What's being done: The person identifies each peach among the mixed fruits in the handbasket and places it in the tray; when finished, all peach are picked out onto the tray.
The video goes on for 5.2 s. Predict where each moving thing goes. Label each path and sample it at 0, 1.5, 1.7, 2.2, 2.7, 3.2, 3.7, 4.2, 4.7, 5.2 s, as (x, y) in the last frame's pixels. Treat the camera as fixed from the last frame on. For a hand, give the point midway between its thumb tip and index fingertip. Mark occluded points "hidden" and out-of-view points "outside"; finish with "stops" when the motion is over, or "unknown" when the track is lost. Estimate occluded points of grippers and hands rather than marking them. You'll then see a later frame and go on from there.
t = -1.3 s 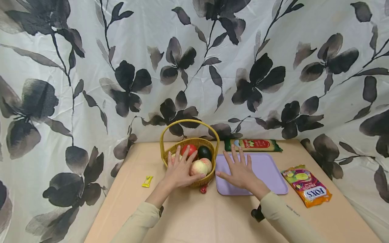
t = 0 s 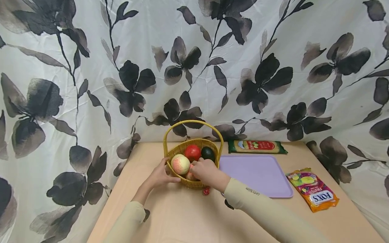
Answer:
pink-yellow peach: (201, 170) (229, 167) (233, 175) (231, 186) (229, 186) stops
right hand: (195, 176) (227, 169) (233, 175) (230, 187) (230, 187) (229, 187) (228, 186) (205, 168) (175, 169) (174, 170)

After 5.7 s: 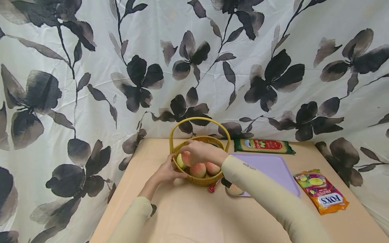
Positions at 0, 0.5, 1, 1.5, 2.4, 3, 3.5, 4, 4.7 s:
pink-yellow peach: (189, 158) (219, 155) (253, 167) (256, 184) (254, 186) stops
right hand: (183, 160) (215, 158) (250, 169) (253, 184) (251, 187) (232, 167) (198, 164) (194, 171) (194, 175)

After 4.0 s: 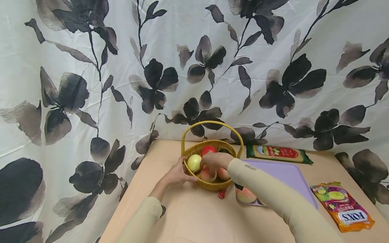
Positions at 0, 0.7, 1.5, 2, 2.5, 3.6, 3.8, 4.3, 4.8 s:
pink-yellow peach: (208, 174) (208, 175) (228, 170) (274, 172) (293, 192) (290, 198) stops
right hand: (205, 174) (205, 179) (228, 173) (271, 174) (291, 193) (286, 199) (285, 198) (269, 179) (225, 168)

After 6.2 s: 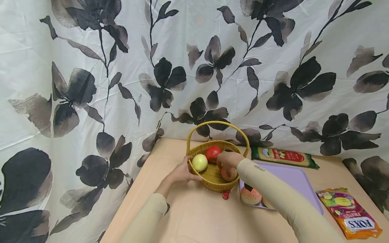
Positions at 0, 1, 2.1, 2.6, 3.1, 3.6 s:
pink-yellow peach: (229, 172) (229, 167) (292, 167) (316, 188) (317, 200) (316, 202)
right hand: (223, 174) (226, 168) (289, 172) (313, 189) (314, 199) (311, 200)

